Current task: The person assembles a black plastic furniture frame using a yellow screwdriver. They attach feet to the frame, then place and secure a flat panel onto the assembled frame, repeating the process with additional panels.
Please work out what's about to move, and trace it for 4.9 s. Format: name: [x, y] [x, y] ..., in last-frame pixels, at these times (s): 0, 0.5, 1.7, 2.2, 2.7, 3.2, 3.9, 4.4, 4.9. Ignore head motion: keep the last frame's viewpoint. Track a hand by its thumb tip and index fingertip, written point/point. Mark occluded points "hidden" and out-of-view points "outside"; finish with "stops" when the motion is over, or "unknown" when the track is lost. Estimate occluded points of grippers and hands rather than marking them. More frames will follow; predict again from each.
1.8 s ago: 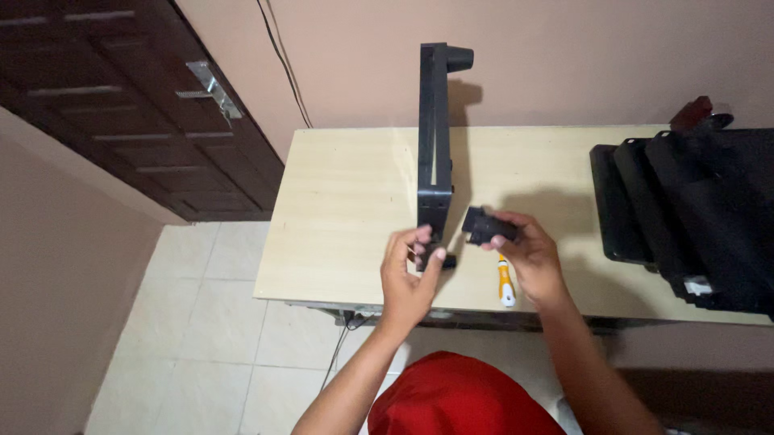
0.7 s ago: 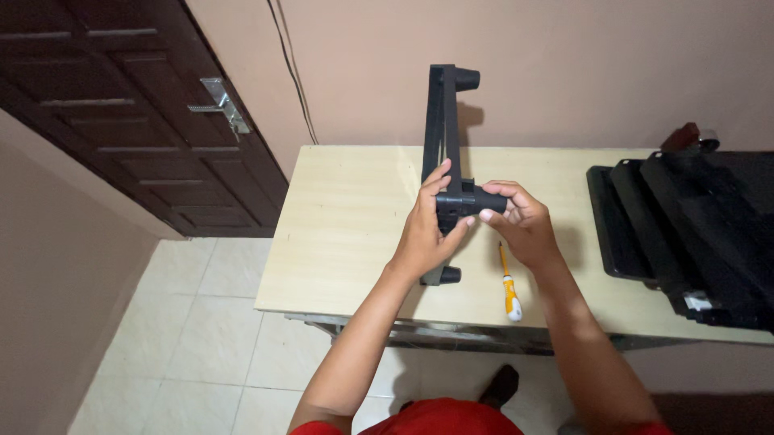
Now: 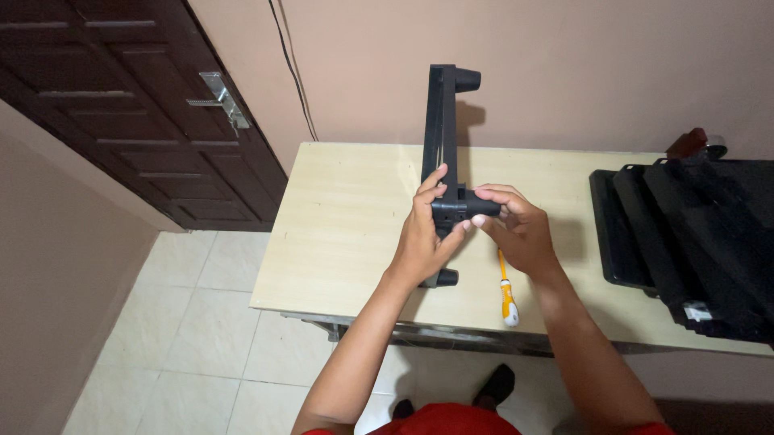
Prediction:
black plastic base tray: [440, 169] [440, 172] [444, 176] [446, 178] [446, 178] [446, 179] [454, 181] stops
yellow screwdriver: [505, 291] [505, 291] [509, 279] [508, 278] [442, 292] [383, 248] [384, 214] [383, 208] [390, 204]
left hand: [467, 224]/[442, 190] [464, 224]/[444, 189] [469, 227]/[457, 186] [475, 246]/[421, 198] [429, 328]/[425, 295] [373, 267]/[372, 252] [360, 230]/[370, 210] [357, 219]/[369, 202] [366, 215]/[378, 196]
right hand: [477, 221]/[479, 196] [474, 221]/[475, 196] [494, 285]/[513, 269] [507, 295]/[506, 284] [461, 311]/[460, 293] [470, 193]/[469, 182] [478, 192]/[472, 186] stops

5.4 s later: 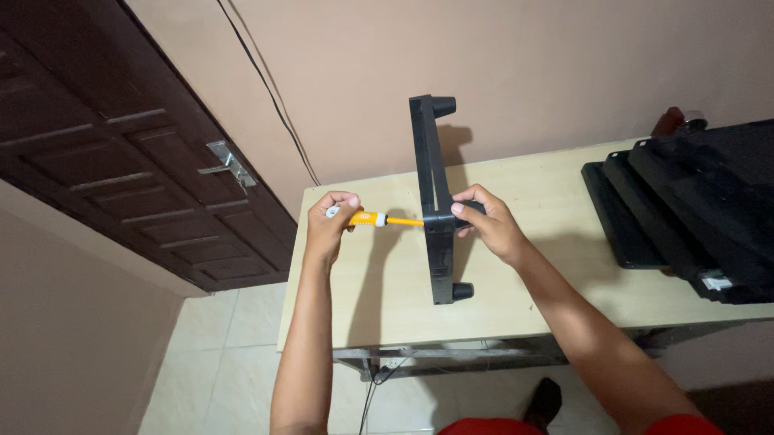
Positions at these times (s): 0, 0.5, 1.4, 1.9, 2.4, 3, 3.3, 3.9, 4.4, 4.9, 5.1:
black plastic base tray: [433, 199] [434, 202] [431, 198] [431, 201] [431, 201] [431, 201] [446, 193] [427, 194] [432, 224] [431, 244] [428, 246]
black plastic foot: [470, 213] [472, 215] [468, 210] [470, 214] [470, 214] [470, 214] [489, 214] [501, 248] hidden hidden hidden
yellow screwdriver: [379, 219] [381, 219] [359, 288] [420, 318] [486, 317] [561, 303] [572, 292] [593, 275] [580, 270] [529, 280] [518, 287]
left hand: [357, 201]/[355, 197] [358, 198]/[358, 199] [330, 285]/[335, 281] [393, 313]/[403, 315] [455, 316]/[473, 315] [409, 241]/[454, 260] [440, 239]/[456, 234] [432, 248]/[427, 250] [385, 269]/[363, 240] [374, 272]/[366, 244] [371, 267]/[367, 238]
right hand: [456, 206]/[453, 204] [459, 208]/[457, 206] [465, 208]/[462, 193] [483, 222]/[469, 212] [490, 326]/[480, 311] [574, 299]/[557, 296] [583, 289]/[562, 286] [597, 272]/[578, 270] [574, 260]/[565, 261] [507, 292]/[517, 291] [497, 297]/[507, 297]

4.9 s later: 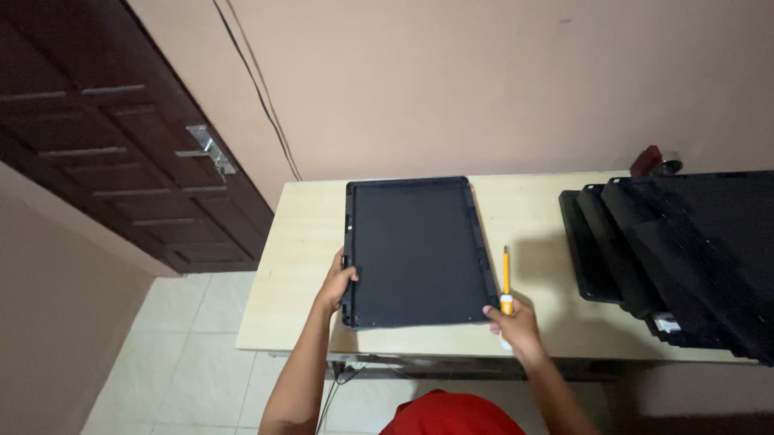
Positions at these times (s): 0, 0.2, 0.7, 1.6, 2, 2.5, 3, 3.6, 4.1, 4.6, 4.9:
yellow screwdriver: [507, 300] [495, 305] [493, 307] [551, 286] [551, 289] [552, 278] [564, 290] stops
left hand: [355, 275]/[349, 244] [352, 269]/[351, 238] [353, 274]/[354, 241] [359, 301]/[321, 274] [387, 318]/[348, 291] [408, 342]/[367, 317] [398, 338]/[353, 336] [394, 314]/[374, 309] [352, 271]/[345, 265] [346, 251]/[337, 240] [345, 246]/[339, 236]
right hand: [484, 307]/[494, 307] [474, 311]/[483, 312] [471, 311]/[480, 311] [545, 293]/[558, 281] [545, 295]/[553, 288] [536, 290]/[558, 278] [509, 263]/[523, 248] [458, 237]/[473, 242] [458, 273]/[471, 276] [429, 301]/[456, 310] [419, 302]/[444, 316]

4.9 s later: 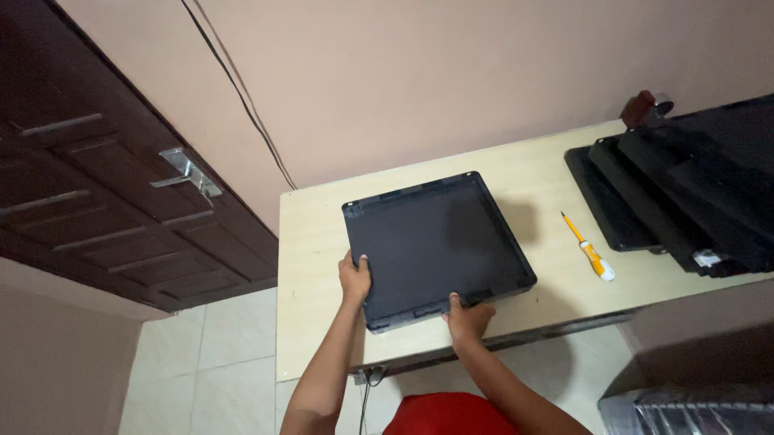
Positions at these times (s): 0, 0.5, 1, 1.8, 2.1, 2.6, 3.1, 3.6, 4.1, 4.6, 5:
black ridged panel with tabs: [728, 179] [728, 179] [728, 179] outside outside outside outside [673, 210] [564, 253] [519, 243] [514, 228]
left hand: [362, 255]/[353, 246] [356, 253]/[347, 244] [352, 257]/[325, 252] [484, 302]/[479, 286] [489, 300]/[483, 286] [491, 313]/[477, 289] [493, 315]/[476, 288] [473, 277]/[458, 256] [419, 312]/[425, 298] [375, 309]/[385, 296] [371, 284]/[379, 273]
right hand: [453, 296]/[479, 304] [439, 301]/[465, 312] [510, 313]/[518, 309] outside outside outside outside [765, 250]/[759, 225] [641, 248]/[618, 229] [624, 258]/[594, 225] [612, 263]/[595, 232]

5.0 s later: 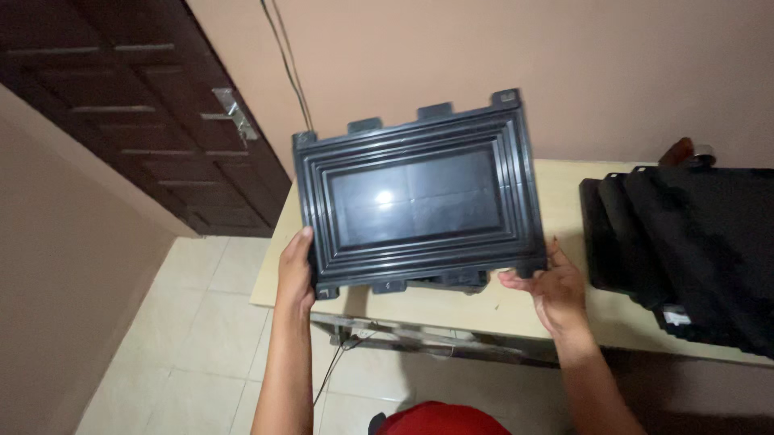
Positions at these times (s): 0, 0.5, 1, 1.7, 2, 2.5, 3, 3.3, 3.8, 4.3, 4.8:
black ridged panel with tabs: [416, 199] [456, 191] [450, 192] [441, 188] [453, 196] [490, 192] [501, 209] [494, 215] [471, 253] [463, 263] [455, 251]
left hand: [307, 229]/[322, 224] [342, 283]/[338, 222] [345, 283]/[332, 226] [387, 299]/[373, 258] [412, 315]/[398, 272] [340, 246]/[335, 223] [358, 253]/[361, 242] [372, 266]/[374, 256] [352, 185]/[355, 172] [354, 178]/[361, 176] [343, 198]/[350, 192]
right hand: [533, 275]/[527, 243] [562, 271]/[557, 245] [555, 278]/[549, 247] [545, 250]/[536, 223] [469, 261]/[475, 239] [520, 259]/[523, 234] [533, 263]/[538, 236] [531, 276]/[541, 241] [542, 282]/[535, 257] [541, 284]/[538, 254] [533, 274]/[536, 238]

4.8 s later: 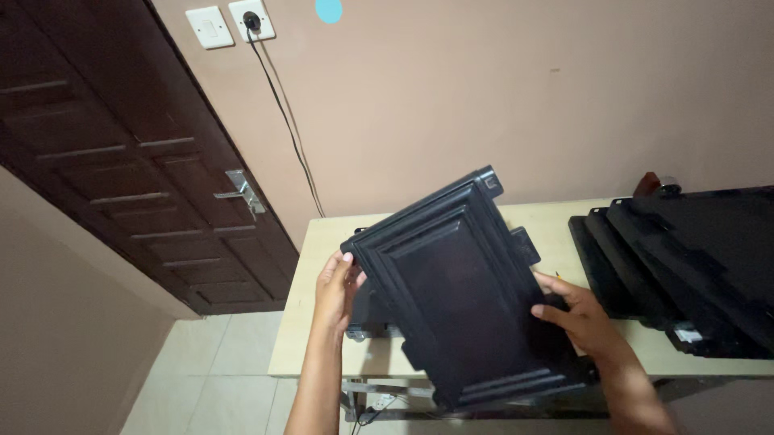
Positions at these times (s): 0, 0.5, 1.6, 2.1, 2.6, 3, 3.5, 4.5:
black ridged panel with tabs: [460, 296] [445, 298] [432, 288] [450, 270] [440, 275] [438, 274] [442, 274] [440, 230]
left hand: [349, 257]/[354, 251] [310, 265]/[355, 261] [326, 270]/[342, 266] [340, 284]/[353, 271] [337, 288]/[348, 277] [334, 285]/[347, 279] [332, 283]/[341, 273] [454, 298]/[446, 288]
right hand: [536, 310]/[532, 275] [517, 329]/[496, 306] [536, 286]/[524, 286] [552, 282]/[541, 277] [550, 283]/[534, 276] [551, 285]/[535, 277] [552, 289]/[533, 283] [448, 327]/[460, 300]

